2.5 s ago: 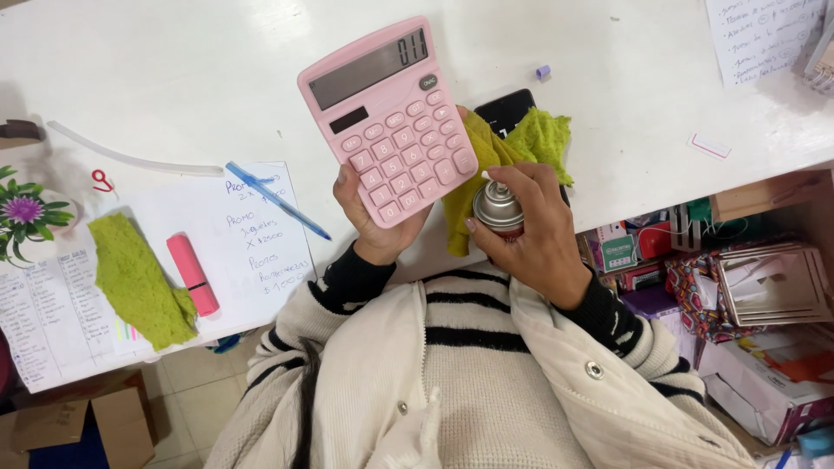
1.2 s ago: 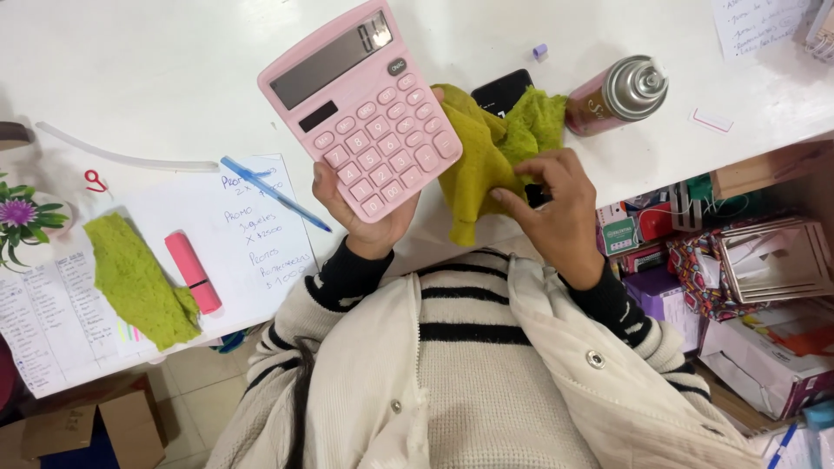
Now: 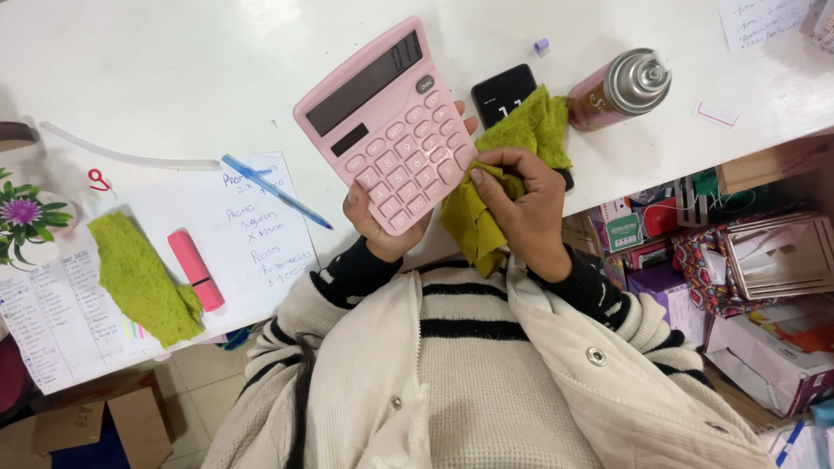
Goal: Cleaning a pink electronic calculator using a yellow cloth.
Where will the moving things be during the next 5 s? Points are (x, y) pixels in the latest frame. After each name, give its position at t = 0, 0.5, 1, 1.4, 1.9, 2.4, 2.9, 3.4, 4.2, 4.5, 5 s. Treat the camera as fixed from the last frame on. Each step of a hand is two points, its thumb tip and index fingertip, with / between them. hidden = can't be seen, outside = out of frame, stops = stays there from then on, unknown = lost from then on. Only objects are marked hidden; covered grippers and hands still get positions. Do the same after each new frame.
pink calculator: (387, 128) (385, 125) (402, 129) (414, 146) (414, 138) (464, 173) (441, 126) (422, 140) (421, 138) (416, 143) (411, 151)
yellow-green smooth cloth: (477, 215) (474, 217) (477, 221) (484, 232) (487, 232) (484, 264) (517, 221) (518, 221) (510, 219) (499, 227) (496, 232)
left hand: (355, 184)/(414, 94) (345, 184)/(400, 105) (357, 184)/(418, 110) (373, 190)/(426, 106) (371, 177)/(421, 97) (391, 169)/(427, 123) (369, 144)/(408, 111) (380, 176)/(461, 106) (383, 179)/(448, 106) (375, 179)/(447, 106) (372, 190)/(445, 112)
right hand: (477, 173)/(482, 159) (484, 158)/(490, 153) (489, 175)/(497, 165) (491, 186)/(499, 178) (488, 191)/(495, 182) (500, 185)/(501, 166) (537, 174)/(535, 168) (532, 171)/(538, 160) (516, 166)/(530, 158) (508, 175)/(513, 161) (507, 180)/(504, 163)

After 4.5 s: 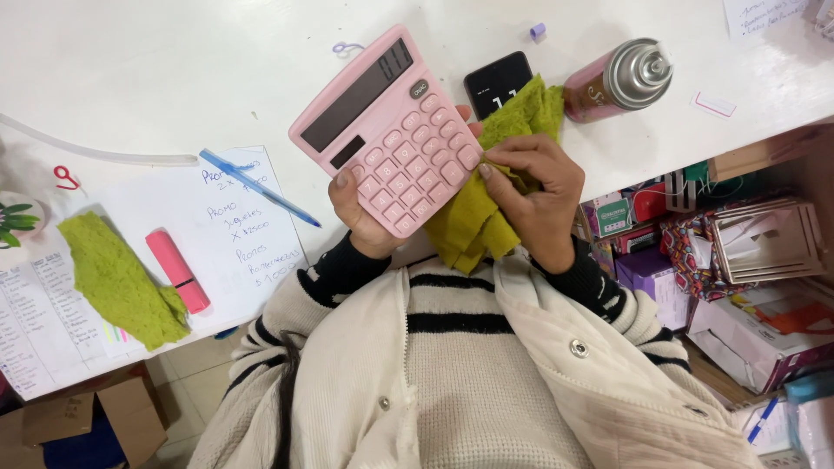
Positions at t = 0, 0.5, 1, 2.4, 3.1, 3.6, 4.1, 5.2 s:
pink calculator: (388, 133) (383, 141) (390, 144) (409, 132) (405, 142) (389, 130) (393, 135) (399, 149)
yellow-green smooth cloth: (474, 221) (471, 227) (475, 229) (449, 243) (469, 235) (462, 222) (486, 240) (458, 221)
left hand: (342, 171)/(423, 95) (339, 183)/(420, 101) (350, 181)/(429, 107) (361, 142)/(426, 80) (358, 157)/(423, 90) (355, 156)/(407, 76) (352, 161)/(422, 98) (371, 188)/(432, 120)
right hand: (485, 168)/(490, 154) (484, 173)/(481, 156) (488, 175)/(482, 161) (451, 195)/(459, 192) (479, 179)/(514, 177) (451, 208)/(483, 167) (505, 208)/(514, 158) (461, 209)/(454, 192)

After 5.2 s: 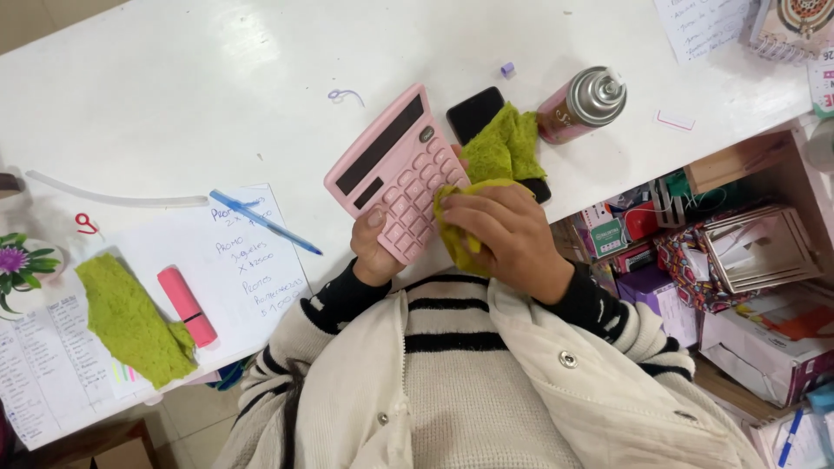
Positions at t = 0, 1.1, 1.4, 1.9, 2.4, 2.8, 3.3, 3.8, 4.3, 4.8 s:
pink calculator: (401, 175) (415, 176) (418, 179) (424, 184) (417, 186) (416, 185) (425, 185) (425, 187) (404, 171) (402, 171)
yellow-green smooth cloth: (464, 232) (480, 243) (481, 252) (502, 217) (485, 213) (476, 214) (477, 224) (466, 253) (467, 272) (473, 235)
left hand: (380, 211)/(427, 146) (391, 202)/(435, 156) (395, 200)/(443, 158) (378, 197)/(435, 164) (381, 200)/(436, 169) (381, 199)/(434, 169) (394, 209)/(441, 179) (402, 219)/(437, 182) (379, 209)/(427, 153) (359, 194)/(429, 138)
right hand: (465, 221)/(456, 206) (462, 221)/(460, 211) (462, 223)/(459, 215) (486, 206)/(485, 192) (476, 201)/(470, 183) (465, 207)/(460, 189) (461, 221)/(456, 206) (459, 222)/(463, 204) (464, 233)/(463, 215) (473, 243)/(459, 222)

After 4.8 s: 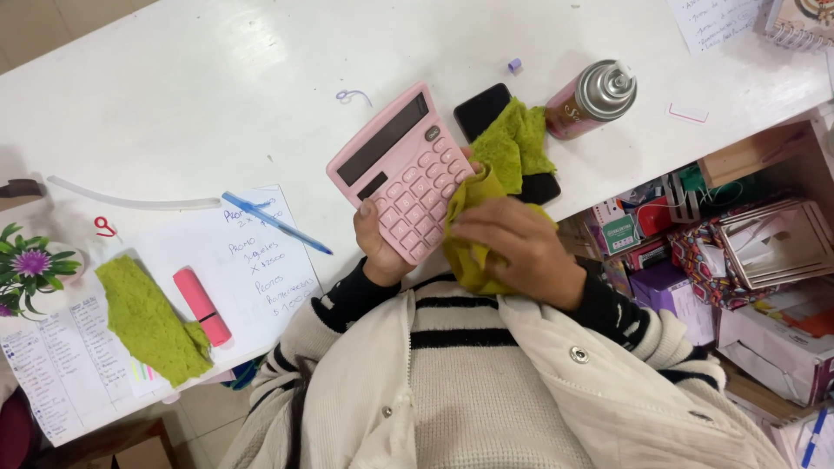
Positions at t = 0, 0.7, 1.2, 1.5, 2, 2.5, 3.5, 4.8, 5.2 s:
pink calculator: (404, 175) (395, 172) (397, 180) (407, 179) (427, 195) (436, 204) (390, 166) (399, 173) (400, 174)
yellow-green smooth cloth: (477, 234) (469, 232) (508, 221) (486, 209) (478, 195) (497, 192) (492, 197) (508, 200) (491, 199)
left hand: (362, 198)/(430, 141) (350, 192)/(416, 138) (346, 196)/(410, 141) (365, 200)/(421, 158) (366, 209)/(443, 179) (389, 208)/(453, 186) (341, 176)/(376, 116) (355, 169)/(399, 134) (360, 177)/(404, 138)
right hand: (478, 243)/(462, 222) (466, 236)/(457, 220) (528, 183)/(526, 164) (496, 217)/(478, 197) (474, 198)/(464, 187) (477, 201)/(469, 186) (484, 250)/(461, 222) (481, 234)/(471, 201) (480, 237)/(470, 205)

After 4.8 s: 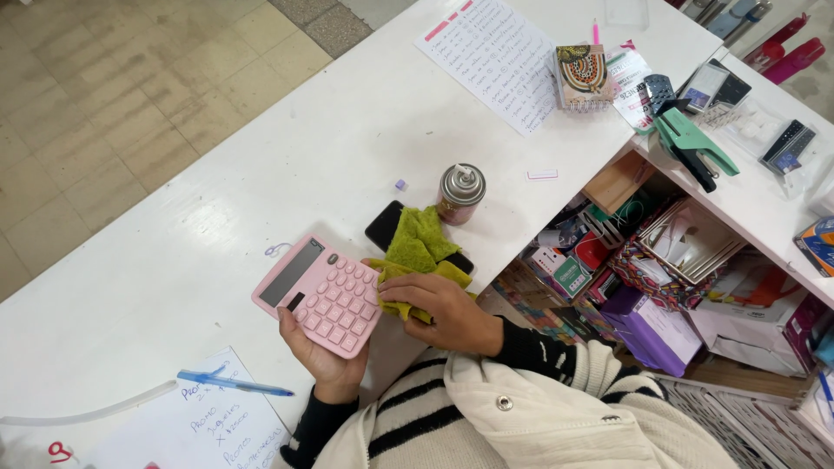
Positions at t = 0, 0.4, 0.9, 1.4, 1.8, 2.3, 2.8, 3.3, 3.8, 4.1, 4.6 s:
pink calculator: (321, 297) (321, 297) (331, 300) (361, 304) (354, 300) (360, 302) (353, 301) (356, 303) (346, 307) (357, 303) (352, 303)
yellow-green smooth cloth: (414, 284) (399, 289) (395, 322) (392, 346) (387, 343) (394, 320) (391, 315) (388, 322) (405, 279) (408, 270) (397, 270)
left hand: (278, 309)/(312, 265) (283, 314)/(317, 267) (300, 329)/(345, 273) (315, 328)/(371, 284) (316, 334)/(369, 281) (335, 344)/(371, 286) (329, 343)/(369, 286) (331, 336)/(369, 285) (287, 327)/(357, 272) (298, 326)/(355, 281) (284, 331)/(347, 280)
right hand: (406, 321)/(384, 297) (406, 323)/(383, 300) (409, 317)/(373, 304) (395, 328)/(367, 311) (391, 322)/(365, 308) (396, 304)/(373, 291) (394, 298)/(371, 290) (391, 307)/(369, 300) (400, 253)/(392, 240) (410, 273)/(372, 267) (408, 265)/(394, 240)

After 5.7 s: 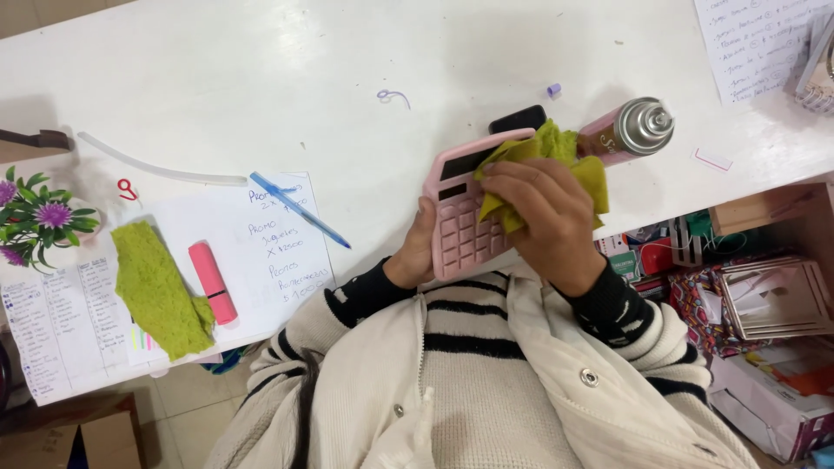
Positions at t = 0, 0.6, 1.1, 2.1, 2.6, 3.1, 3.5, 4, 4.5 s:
pink calculator: (476, 205) (463, 195) (473, 189) (439, 164) (449, 160) (461, 159) (453, 201) (421, 227) (432, 225)
yellow-green smooth cloth: (541, 182) (530, 180) (564, 183) (515, 96) stops
left hand: (418, 197)/(491, 186) (427, 207)/(482, 179) (403, 180)/(494, 163) (361, 172)/(436, 131) (372, 165)/(437, 135) (387, 151)/(443, 128) (390, 190)/(434, 175) (398, 221)/(359, 202) (455, 269)/(470, 240)
right hand: (499, 196)/(490, 178) (475, 221)/(477, 208) (563, 181)/(567, 153) (539, 135)/(561, 104) (480, 227)/(519, 147) (489, 229)/(528, 165) (501, 251)/(511, 201) (468, 268)/(465, 236) (511, 252)/(488, 236)

